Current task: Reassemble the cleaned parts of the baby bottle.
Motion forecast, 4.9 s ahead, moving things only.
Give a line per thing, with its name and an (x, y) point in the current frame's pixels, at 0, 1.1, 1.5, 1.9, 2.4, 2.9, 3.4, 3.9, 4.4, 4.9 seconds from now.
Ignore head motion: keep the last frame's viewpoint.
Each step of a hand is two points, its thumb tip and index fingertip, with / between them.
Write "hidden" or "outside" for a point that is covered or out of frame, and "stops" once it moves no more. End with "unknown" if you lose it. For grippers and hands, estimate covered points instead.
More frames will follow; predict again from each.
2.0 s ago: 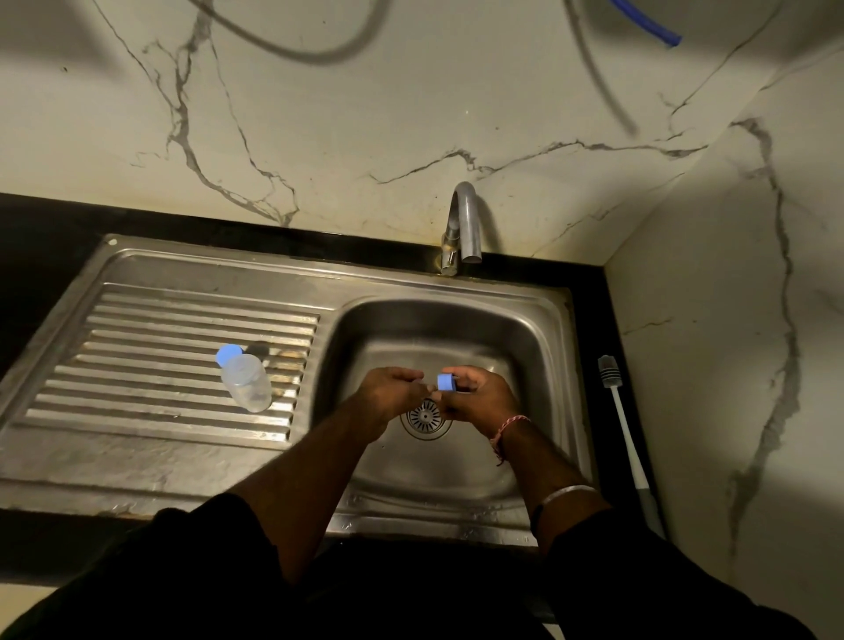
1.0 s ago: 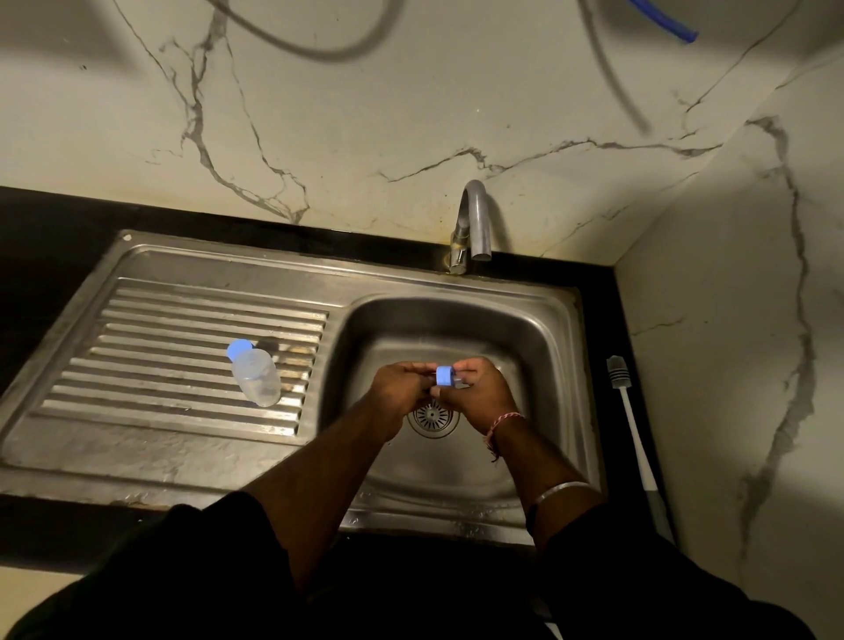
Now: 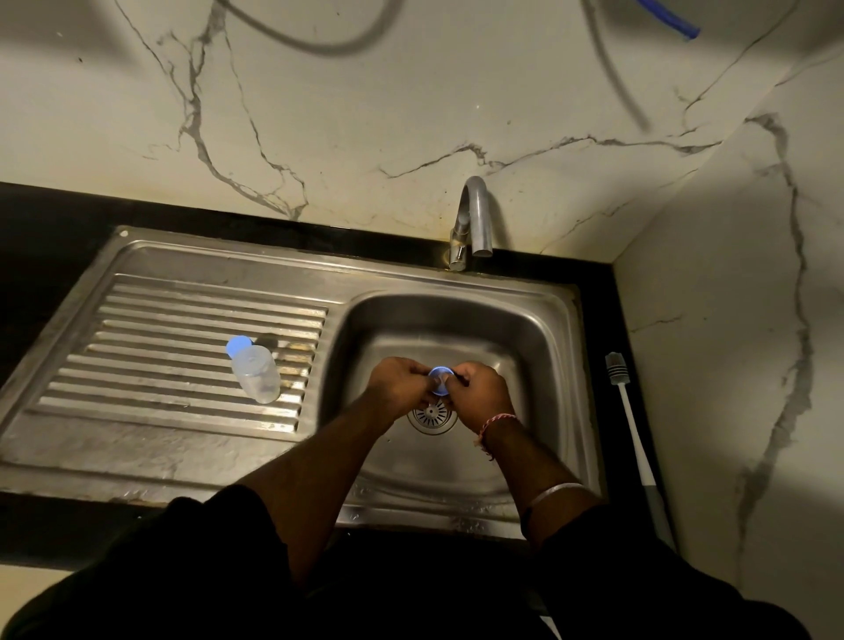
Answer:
clear baby bottle body: (257, 373) (257, 373) (257, 373) (257, 373) (257, 373) (257, 373) (257, 373) (257, 373) (257, 373) (296, 358)
blue screw ring with clear nipple: (440, 380) (433, 364) (440, 380) (437, 369) (435, 383) (435, 374) (439, 373) (438, 384) (423, 386) (349, 380)
left hand: (439, 381)/(438, 381) (430, 366)/(429, 366) (436, 374)/(434, 373) (431, 367)/(431, 362) (427, 390)/(436, 378) (432, 370)/(432, 367) (437, 373)/(439, 369) (432, 390)/(433, 392) (391, 384)/(395, 384) (290, 377)/(290, 351)
right hand: (446, 374)/(446, 379) (437, 367)/(434, 366) (447, 379)/(438, 371) (442, 367)/(439, 369) (438, 382)/(434, 380) (436, 376)/(436, 368) (436, 372)/(441, 371) (430, 407)/(437, 368) (406, 403)/(425, 372) (333, 398)/(354, 368)

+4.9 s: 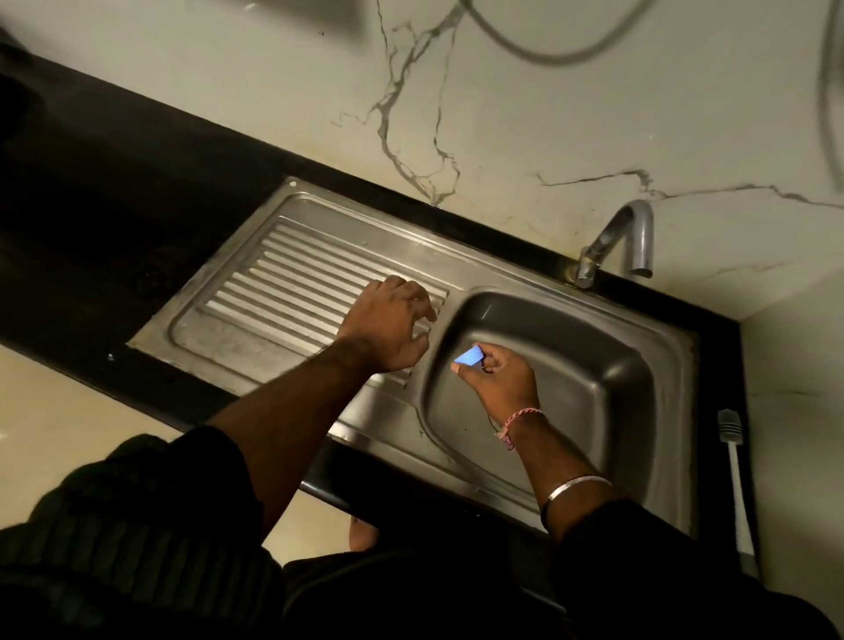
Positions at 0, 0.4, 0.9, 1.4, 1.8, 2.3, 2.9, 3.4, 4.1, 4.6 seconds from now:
clear baby bottle body: (428, 325) (462, 321) (505, 315) (547, 337) (531, 390) (508, 375) (519, 376) (520, 364) (523, 348) (532, 344)
blue screw ring with clear nipple: (470, 358) (470, 349) (564, 369) (612, 416) (595, 409) (589, 408) (563, 394) (558, 370) (564, 356) (568, 358)
left hand: (428, 338)/(429, 317) (397, 348)/(420, 321) (530, 314)/(521, 292) (565, 344)/(558, 321) (545, 397)/(530, 381) (529, 369)/(505, 362) (524, 351)/(521, 369) (523, 344)/(523, 360) (525, 322)/(519, 338) (534, 317)/(529, 331)
right hand: (454, 370)/(475, 348) (454, 360)/(474, 343) (549, 376)/(566, 379) (594, 423)/(614, 414) (577, 420)/(593, 405) (572, 419)/(587, 409) (552, 416)/(562, 381) (545, 392)/(554, 357) (551, 371)/(561, 345) (569, 341)/(559, 369)

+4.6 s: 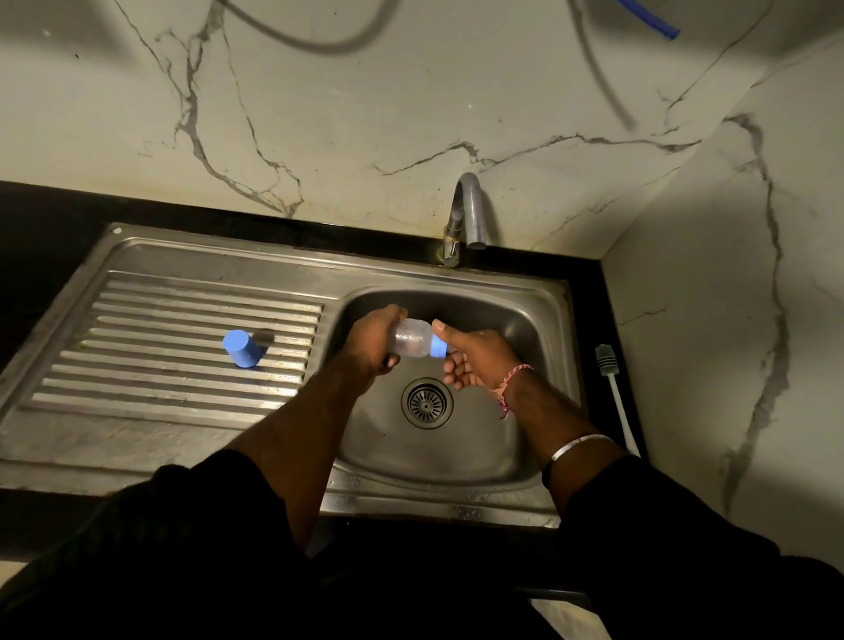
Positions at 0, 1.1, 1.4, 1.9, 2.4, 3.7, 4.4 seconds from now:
clear baby bottle body: (410, 338) (420, 346) (429, 365) (430, 359) (420, 359) (203, 397) (379, 358)
blue screw ring with clear nipple: (439, 344) (453, 337) (453, 335) (452, 331) (442, 333) (224, 381) (398, 352)
blue bottle cap: (241, 348) (241, 348) (241, 348) (241, 348) (241, 348) (225, 345) (443, 333)
left hand: (400, 313)/(404, 326) (421, 321)/(425, 350) (449, 387)/(443, 376) (443, 378)/(441, 373) (436, 377)/(430, 371) (218, 414)/(216, 393) (394, 383)/(374, 349)
right hand: (434, 329)/(437, 357) (445, 329)/(449, 326) (433, 322)/(432, 332) (437, 314)/(429, 336) (423, 315)/(421, 337) (233, 362)/(233, 336) (447, 324)/(453, 323)

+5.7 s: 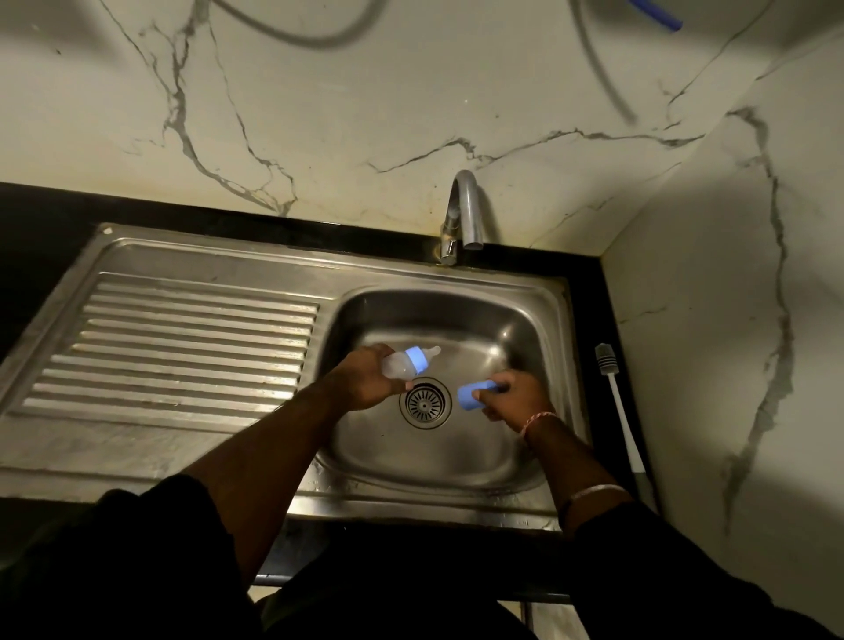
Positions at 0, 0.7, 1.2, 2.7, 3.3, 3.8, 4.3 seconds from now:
clear baby bottle body: (396, 366) (407, 375) (411, 376) (433, 360) (370, 338) (262, 238) (250, 211)
blue bottle cap: (477, 395) (449, 374) (451, 377) (454, 331) (359, 302) (241, 196) (233, 173)
left hand: (410, 388)/(396, 365) (415, 402)/(418, 378) (422, 404)/(420, 373) (457, 372)/(426, 351) (390, 341)/(369, 335) (272, 235)/(257, 228) (260, 204)/(241, 196)
right hand: (479, 396)/(486, 390) (463, 386)/(456, 362) (453, 357)/(457, 359) (448, 404)/(452, 388) (371, 364)/(375, 339) (263, 259)/(268, 236) (260, 222)/(262, 206)

